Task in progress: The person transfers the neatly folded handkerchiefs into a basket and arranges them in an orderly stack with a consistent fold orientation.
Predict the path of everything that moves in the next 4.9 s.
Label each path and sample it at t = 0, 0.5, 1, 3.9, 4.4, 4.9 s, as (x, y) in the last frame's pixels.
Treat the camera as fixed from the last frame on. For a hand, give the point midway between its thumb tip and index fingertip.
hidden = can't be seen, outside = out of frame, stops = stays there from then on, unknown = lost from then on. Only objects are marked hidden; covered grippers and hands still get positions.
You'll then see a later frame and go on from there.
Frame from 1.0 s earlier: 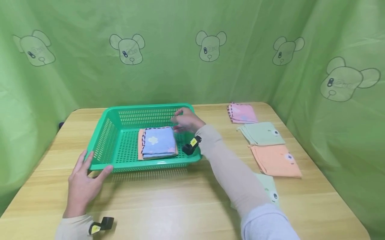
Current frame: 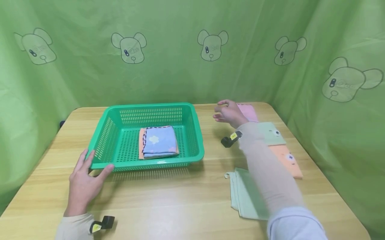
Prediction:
light green folded handkerchief: (268, 133) (268, 133) (268, 133) hidden hidden (255, 126)
right hand: (224, 107) (248, 114) (267, 121) unknown

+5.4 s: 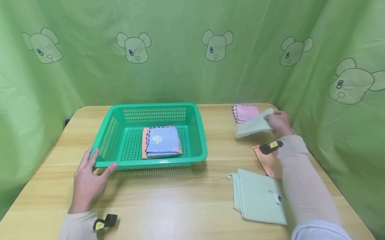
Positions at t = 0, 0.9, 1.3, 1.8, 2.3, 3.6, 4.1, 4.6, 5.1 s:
light green folded handkerchief: (257, 124) (252, 119) (249, 118) (246, 116) (241, 113) (231, 106) (226, 105) (219, 103) (212, 103)
right hand: (276, 114) (271, 109) (270, 108) (266, 106) (263, 102) (253, 93) (248, 91) (241, 89) (234, 89)

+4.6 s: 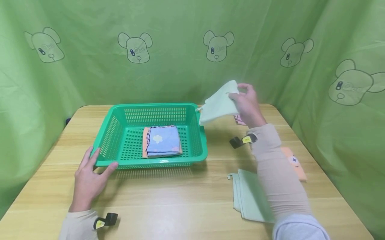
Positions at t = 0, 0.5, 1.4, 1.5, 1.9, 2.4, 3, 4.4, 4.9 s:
light green folded handkerchief: (220, 103) (213, 103) (200, 107) (198, 107) (192, 108) (186, 109) (179, 111) (165, 114) (157, 121)
right hand: (242, 89) (235, 89) (220, 93) (219, 93) (213, 94) (206, 96) (199, 98) (186, 102) (177, 109)

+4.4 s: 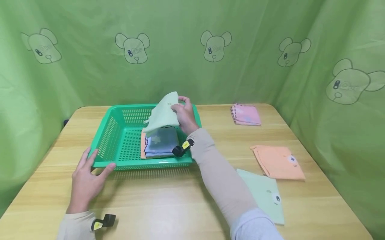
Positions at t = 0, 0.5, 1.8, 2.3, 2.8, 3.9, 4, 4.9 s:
light green folded handkerchief: (162, 115) (155, 122) (159, 137) stops
right hand: (184, 102) (175, 109) (188, 124) (188, 123) (188, 123) (186, 113) (186, 111) (234, 107)

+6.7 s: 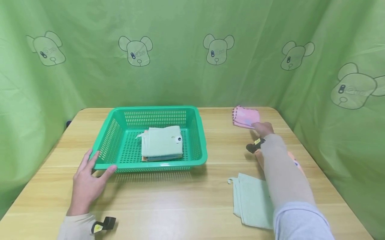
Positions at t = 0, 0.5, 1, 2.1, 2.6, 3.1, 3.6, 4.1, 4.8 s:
pink folded handkerchief: (247, 117) (247, 119) (248, 122) (246, 121) (246, 118) (243, 114) (238, 111) (233, 108) (225, 104)

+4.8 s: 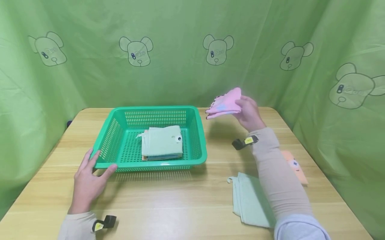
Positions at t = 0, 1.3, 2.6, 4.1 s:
pink folded handkerchief: (224, 104) (208, 102) (186, 105) (167, 116)
right hand: (244, 98) (228, 95) (206, 98) (186, 109)

